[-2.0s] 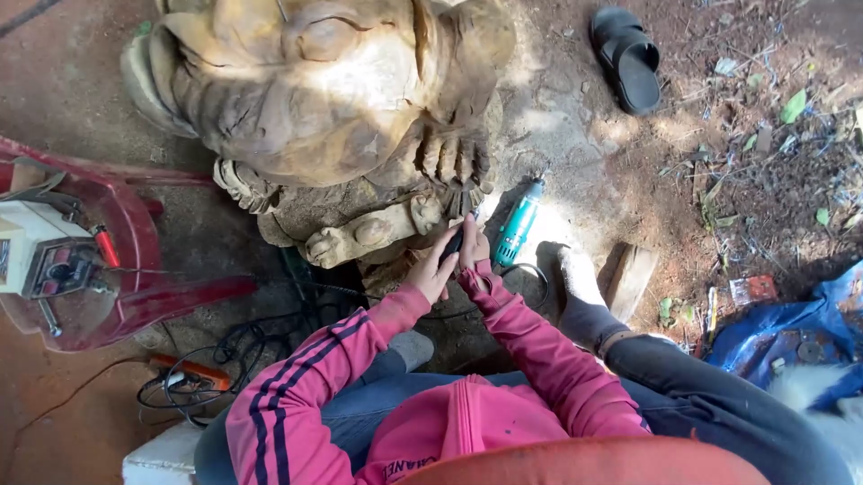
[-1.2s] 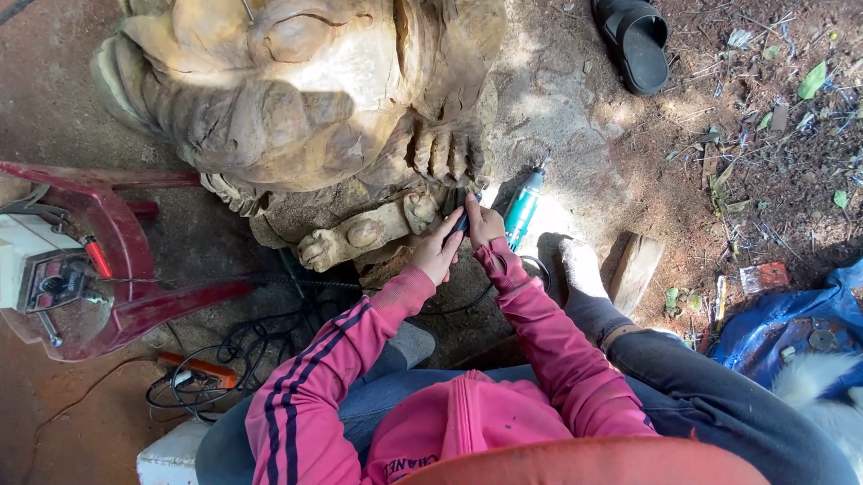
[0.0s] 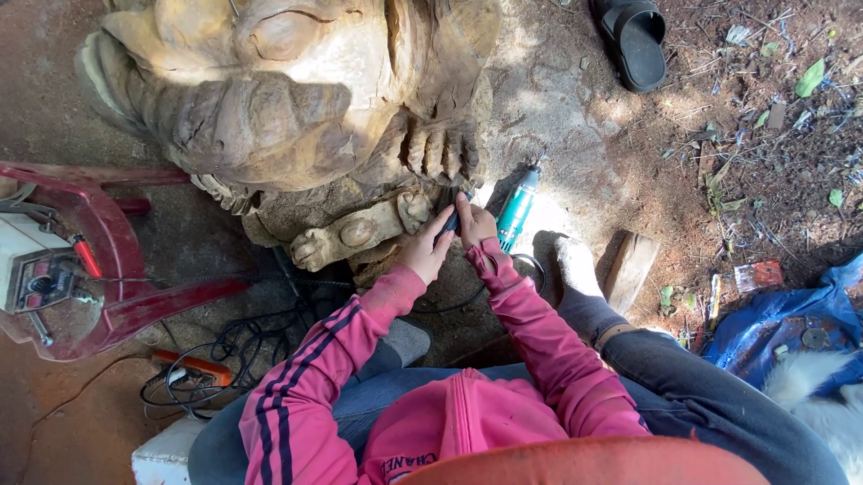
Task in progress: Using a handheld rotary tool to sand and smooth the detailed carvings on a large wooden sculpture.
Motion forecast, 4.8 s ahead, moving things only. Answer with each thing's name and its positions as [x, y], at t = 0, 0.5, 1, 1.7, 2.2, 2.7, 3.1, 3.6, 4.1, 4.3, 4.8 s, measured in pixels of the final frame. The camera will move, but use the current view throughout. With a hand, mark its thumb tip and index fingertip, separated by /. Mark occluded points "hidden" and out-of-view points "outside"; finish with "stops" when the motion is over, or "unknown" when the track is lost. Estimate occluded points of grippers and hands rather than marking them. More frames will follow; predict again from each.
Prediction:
black rotary tool handpiece: [452, 220] [453, 221] [454, 220] [456, 220] [470, 221] stops
left hand: [449, 232]/[450, 207] [450, 232]/[450, 206] [451, 233]/[453, 207] [455, 232]/[452, 205] [467, 239]/[462, 209] stops
right hand: [459, 194]/[456, 225] [459, 194]/[457, 225] [463, 193]/[459, 221] [462, 190]/[461, 223] [476, 193]/[475, 219] [483, 191]/[483, 218] [484, 191]/[483, 215] [482, 193]/[480, 210] [482, 192]/[481, 212] [480, 192]/[480, 213] [478, 190]/[481, 222]

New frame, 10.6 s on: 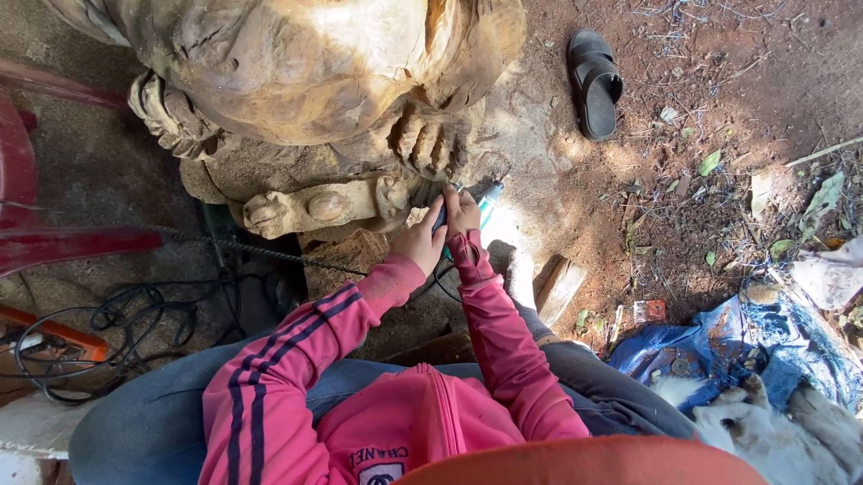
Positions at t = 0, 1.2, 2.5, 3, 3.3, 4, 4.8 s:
left hand: [444, 229]/[441, 197] [442, 226]/[437, 192] [446, 232]/[432, 202] [447, 232]/[432, 204] [445, 233]/[432, 202] [441, 234]/[433, 200] [432, 234]/[423, 202]
right hand: [447, 185]/[446, 206] [441, 182]/[436, 201] [434, 186]/[432, 207] [434, 187]/[432, 206] [436, 187]/[433, 206] [440, 187]/[434, 209] [430, 187]/[424, 206]

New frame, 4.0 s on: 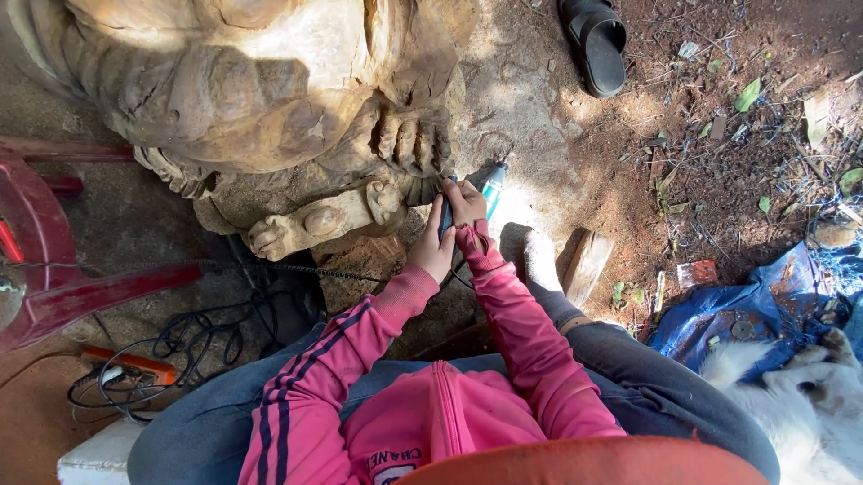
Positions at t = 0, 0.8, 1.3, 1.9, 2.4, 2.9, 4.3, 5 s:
left hand: [451, 229]/[439, 196] [443, 231]/[430, 199] [442, 233]/[430, 203] [446, 232]/[432, 200] [447, 231]/[434, 198] [446, 227]/[432, 197] [475, 233]/[448, 201] [477, 237]/[447, 204]

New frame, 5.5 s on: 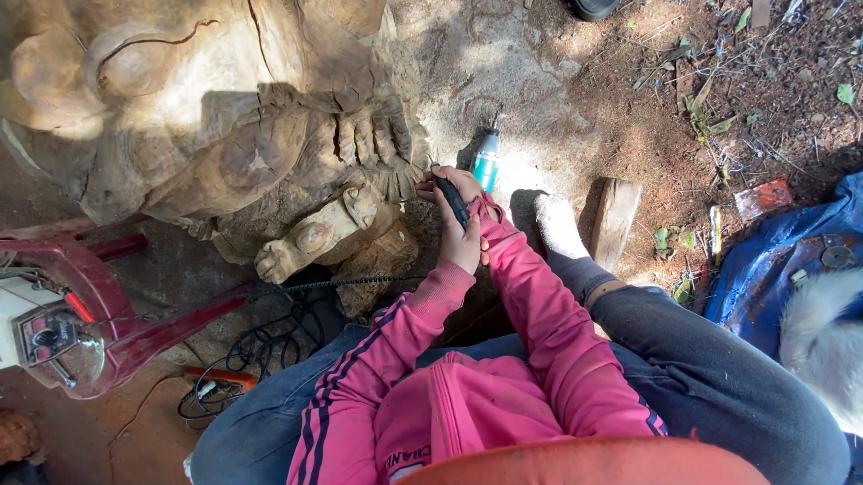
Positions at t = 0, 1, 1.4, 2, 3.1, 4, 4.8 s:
black rotary tool handpiece: [452, 199] [446, 201] [441, 208] [434, 217] [451, 214] [516, 215] [525, 188]
left hand: [472, 215]/[435, 185] [457, 220]/[429, 187] [452, 223]/[425, 195] [444, 236]/[420, 204] [466, 234]/[444, 195] [514, 202]/[538, 199] [538, 186]/[539, 174]
right hand: [435, 166]/[427, 176] [434, 164]/[427, 173] [427, 173]/[419, 178] [423, 179]/[422, 184] [437, 179]/[439, 177] [482, 153]/[484, 160] [485, 165]/[506, 173]

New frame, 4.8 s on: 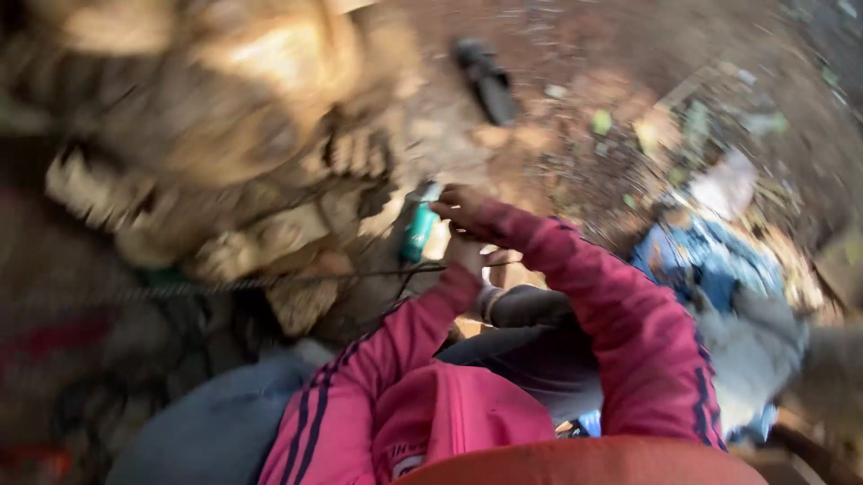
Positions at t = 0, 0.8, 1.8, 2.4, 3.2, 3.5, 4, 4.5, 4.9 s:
black rotary tool handpiece: [461, 229] [465, 227] [475, 222] stops

